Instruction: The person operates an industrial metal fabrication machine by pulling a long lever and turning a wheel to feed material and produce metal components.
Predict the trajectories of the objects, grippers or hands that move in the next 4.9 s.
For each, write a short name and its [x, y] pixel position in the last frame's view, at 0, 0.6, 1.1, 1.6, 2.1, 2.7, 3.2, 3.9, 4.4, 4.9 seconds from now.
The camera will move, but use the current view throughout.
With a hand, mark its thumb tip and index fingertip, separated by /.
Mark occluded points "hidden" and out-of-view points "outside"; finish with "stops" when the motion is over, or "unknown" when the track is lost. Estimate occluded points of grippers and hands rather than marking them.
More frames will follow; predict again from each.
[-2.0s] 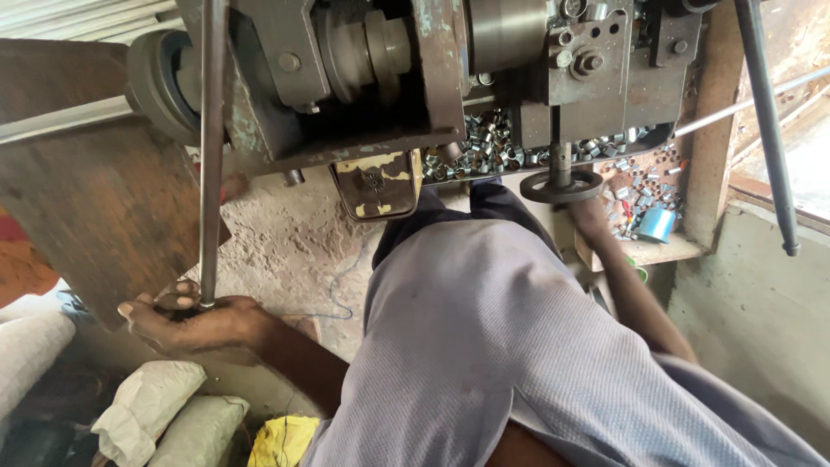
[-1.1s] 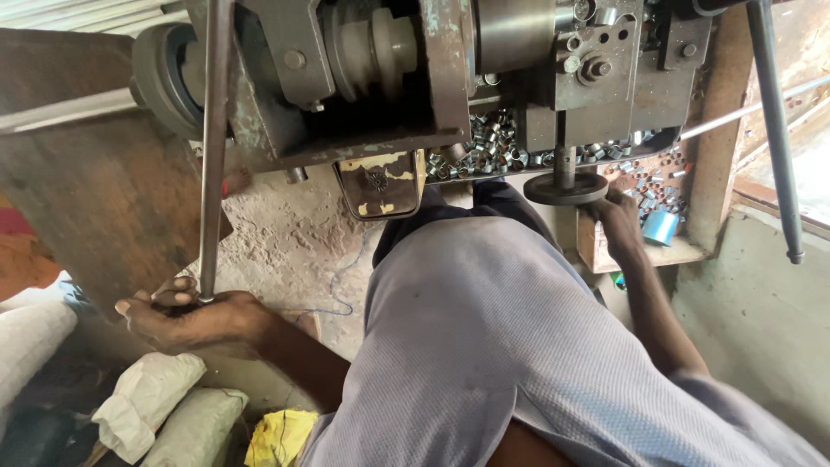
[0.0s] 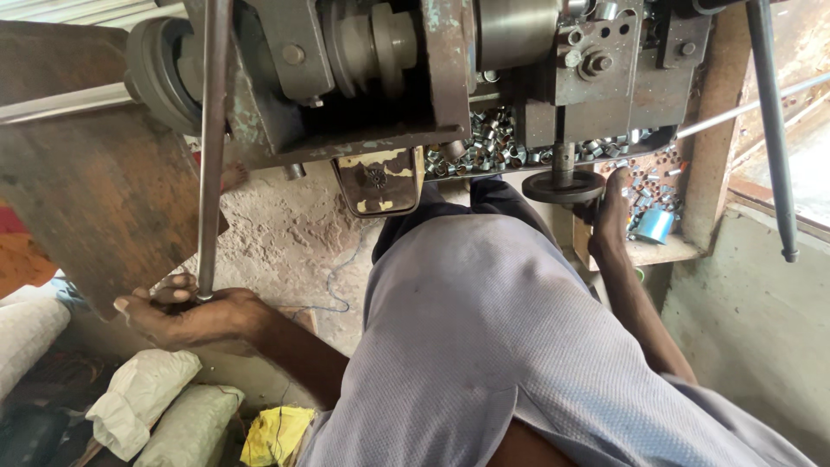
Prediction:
left hand: [121, 307]/[151, 295] [113, 306]/[150, 299] [117, 298]/[143, 286] [111, 306]/[145, 294] [115, 308]/[150, 292] [118, 301]/[152, 297] [146, 312]/[169, 294] [111, 303]/[153, 297] [117, 304]/[148, 289] [119, 306]/[148, 294]
right hand: [627, 178]/[582, 180] [531, 217]/[534, 218] [531, 213]/[531, 211] [591, 183]/[572, 186] [625, 168]/[574, 176] [568, 196]/[557, 203] [551, 193]/[541, 187] [589, 194]/[567, 194] [623, 172]/[578, 175] [510, 195]/[517, 200]

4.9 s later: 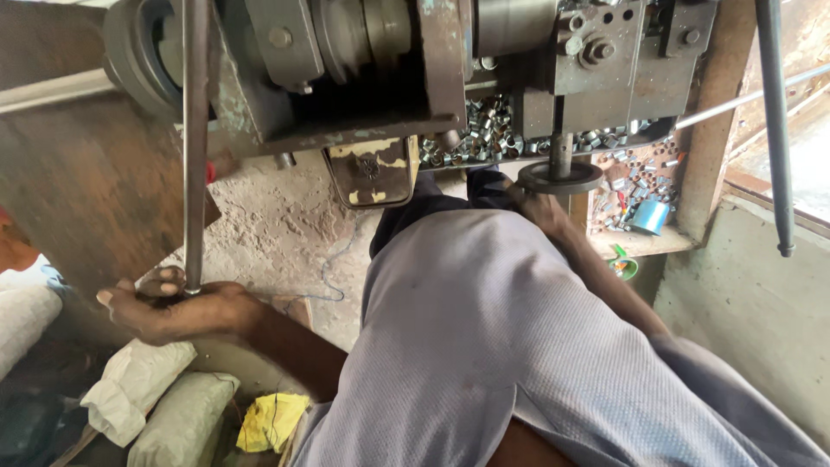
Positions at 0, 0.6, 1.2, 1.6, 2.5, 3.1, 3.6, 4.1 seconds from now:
left hand: [108, 302]/[139, 289] [136, 304]/[158, 292] [102, 300]/[142, 285] [101, 297]/[137, 284] [102, 296]/[139, 288] [94, 300]/[137, 294] [100, 299]/[135, 286] [103, 299]/[134, 281]
right hand: [511, 187]/[518, 192] [549, 185]/[538, 179] [535, 195]/[532, 185] [630, 163]/[580, 166] [581, 188]/[577, 170] [523, 191]/[524, 188] [528, 202]/[532, 201] [626, 162]/[578, 168]

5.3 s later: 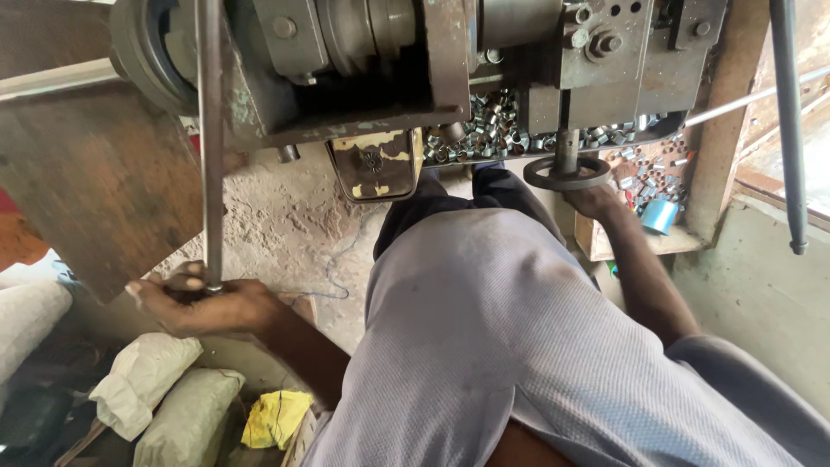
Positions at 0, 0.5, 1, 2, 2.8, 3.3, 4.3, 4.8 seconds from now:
left hand: [137, 295]/[156, 280] [110, 290]/[146, 280] [112, 290]/[145, 273] [118, 284]/[147, 275] [110, 290]/[145, 278] [111, 288]/[145, 275] [119, 287]/[152, 276] [127, 294]/[151, 280]
right hand: [555, 180]/[540, 172] [539, 189]/[538, 185] [645, 163]/[590, 165] [591, 201]/[576, 206] [573, 184]/[562, 185] [636, 158]/[589, 164] [596, 187]/[593, 180] [543, 188]/[540, 173]

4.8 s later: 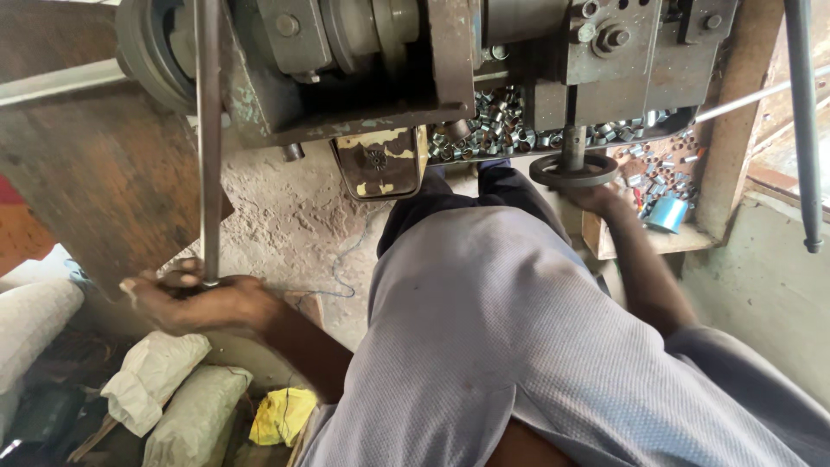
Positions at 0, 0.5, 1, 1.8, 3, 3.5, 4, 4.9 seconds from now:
left hand: [127, 290]/[151, 276] [112, 283]/[140, 265] stops
right hand: [545, 185]/[542, 169] [541, 190]/[538, 181] [645, 158]/[594, 164] [579, 183]/[570, 188] [600, 171]/[573, 189] [641, 154]/[583, 160] [534, 187]/[529, 195] [542, 206]/[542, 212]

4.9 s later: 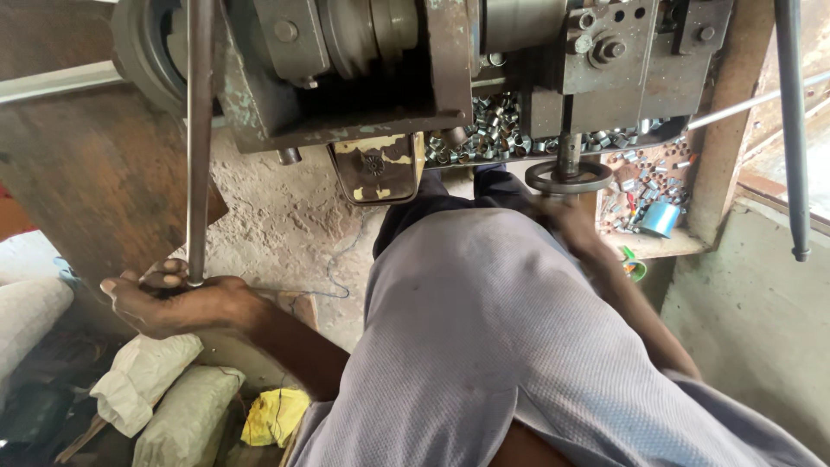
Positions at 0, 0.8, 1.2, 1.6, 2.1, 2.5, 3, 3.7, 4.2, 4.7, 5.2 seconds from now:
left hand: [108, 289]/[141, 275] [107, 288]/[140, 277] [108, 293]/[136, 278] [109, 287]/[141, 276] [127, 289]/[149, 277] [111, 295]/[139, 279] [108, 293]/[139, 278] [109, 291]/[141, 276] [115, 292]/[149, 278] [129, 298]/[144, 279] [112, 292]/[138, 278]
right hand: [538, 207]/[538, 213] [637, 165]/[589, 166] [631, 157]/[582, 163] [526, 181]/[525, 187] [543, 195]/[545, 187] [559, 205]/[546, 203] [613, 169]/[578, 186] [635, 158]/[584, 165] [599, 186]/[583, 200] [553, 182]/[545, 175] [538, 188]/[534, 191]

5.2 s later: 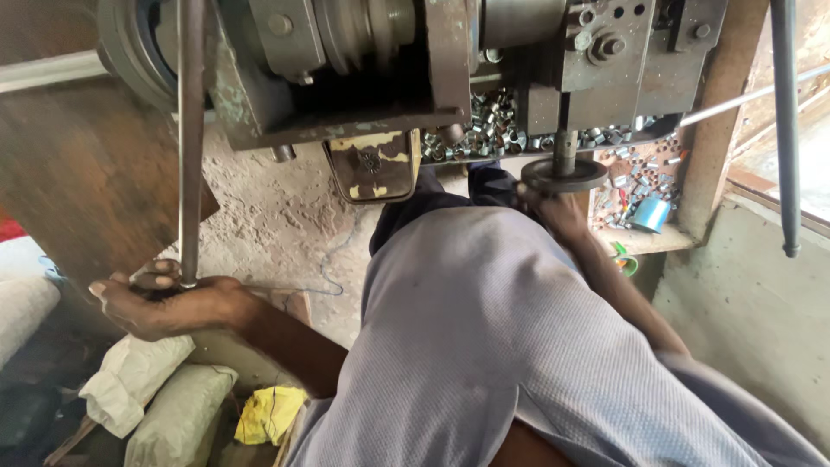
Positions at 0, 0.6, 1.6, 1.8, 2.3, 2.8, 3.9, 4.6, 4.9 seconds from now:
left hand: [100, 292]/[127, 277] [100, 291]/[132, 276] [100, 291]/[135, 283] [129, 295]/[153, 285] [102, 292]/[130, 276] stops
right hand: [532, 187]/[528, 189] [628, 159]/[581, 165] [550, 206]/[534, 213] [552, 184]/[543, 175] [579, 181]/[567, 178] [633, 158]/[582, 162] [582, 192]/[574, 195] [532, 205]/[530, 211] [547, 179]/[539, 175]

